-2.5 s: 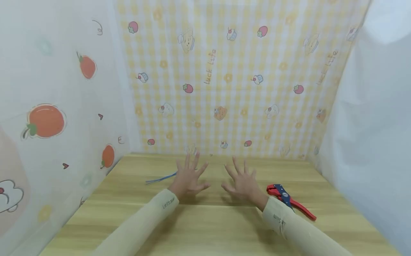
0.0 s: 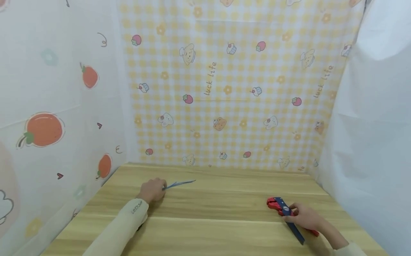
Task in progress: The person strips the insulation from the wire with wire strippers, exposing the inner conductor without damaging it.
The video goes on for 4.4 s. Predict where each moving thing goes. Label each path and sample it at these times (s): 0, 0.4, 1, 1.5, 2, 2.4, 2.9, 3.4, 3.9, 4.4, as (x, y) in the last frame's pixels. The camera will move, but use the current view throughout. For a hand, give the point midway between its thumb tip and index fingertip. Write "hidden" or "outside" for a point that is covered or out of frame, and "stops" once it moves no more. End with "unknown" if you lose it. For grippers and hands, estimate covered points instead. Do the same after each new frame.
red and blue wire stripper: (285, 210) (286, 211) (284, 207) (271, 192) (262, 188) (256, 188) (252, 188) (248, 188) (246, 189) (251, 194)
long thin blue wire: (170, 186) (168, 187) (166, 184) (170, 177) (177, 176) (184, 179) (192, 184) (193, 185) stops
left hand: (161, 190) (159, 193) (159, 187) (164, 182) (171, 181) (178, 186) (186, 191) stops
right hand: (285, 214) (287, 223) (287, 215) (273, 201) (263, 198) (257, 197) (253, 198) (249, 199) (247, 200) (244, 208)

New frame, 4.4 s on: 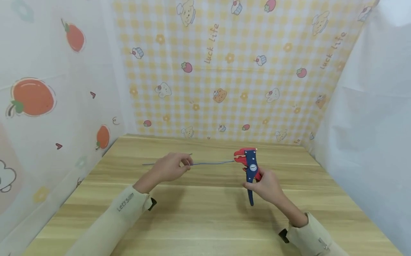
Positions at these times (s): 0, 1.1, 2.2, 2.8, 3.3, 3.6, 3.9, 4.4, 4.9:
red and blue wire stripper: (252, 170) (246, 175) (247, 177) (245, 177) (245, 177) (244, 175) (240, 170) (235, 165) (232, 163)
long thin blue wire: (196, 164) (197, 161) (196, 161) (195, 162) (194, 162) (195, 160) (194, 157) (195, 151) (193, 149)
left hand: (189, 168) (188, 165) (187, 165) (185, 166) (185, 166) (185, 164) (191, 159) (210, 153) (211, 151)
right hand: (244, 182) (237, 186) (240, 188) (238, 188) (237, 189) (236, 186) (232, 181) (228, 174) (225, 172)

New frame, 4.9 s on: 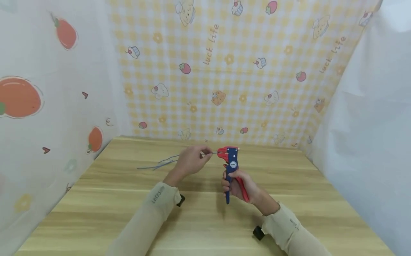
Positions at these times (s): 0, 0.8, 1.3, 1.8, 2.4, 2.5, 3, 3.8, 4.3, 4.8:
right hand: (225, 178) (222, 180) (218, 180) (217, 180) (221, 184) (222, 184) (217, 176) stops

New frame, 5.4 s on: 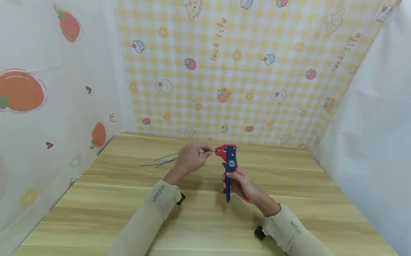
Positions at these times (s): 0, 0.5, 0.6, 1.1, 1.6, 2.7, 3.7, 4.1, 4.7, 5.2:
long thin blue wire: (189, 151) (186, 149) (186, 149) (186, 150) (183, 153) (172, 153) (171, 160) (171, 165) (170, 171) (169, 176)
left hand: (210, 154) (209, 152) (209, 153) (209, 152) (208, 153) (198, 153) (195, 158) (193, 163) (190, 168) (189, 172)

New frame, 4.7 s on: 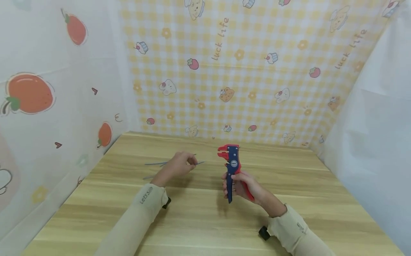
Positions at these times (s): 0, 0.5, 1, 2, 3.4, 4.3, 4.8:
long thin blue wire: (173, 170) (173, 175) (173, 180) stops
left hand: (194, 167) (192, 171) (192, 176) (190, 176) (169, 159) stops

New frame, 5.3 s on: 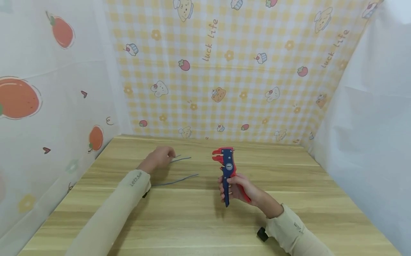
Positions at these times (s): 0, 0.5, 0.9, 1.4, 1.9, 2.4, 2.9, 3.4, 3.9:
short thin blue wire: (167, 159) (175, 160) (184, 161) (192, 159) (197, 159) (201, 159) stops
left hand: (169, 159) (179, 160) (186, 161) (195, 161) (199, 161) (201, 161) (201, 161) (200, 161) (195, 159)

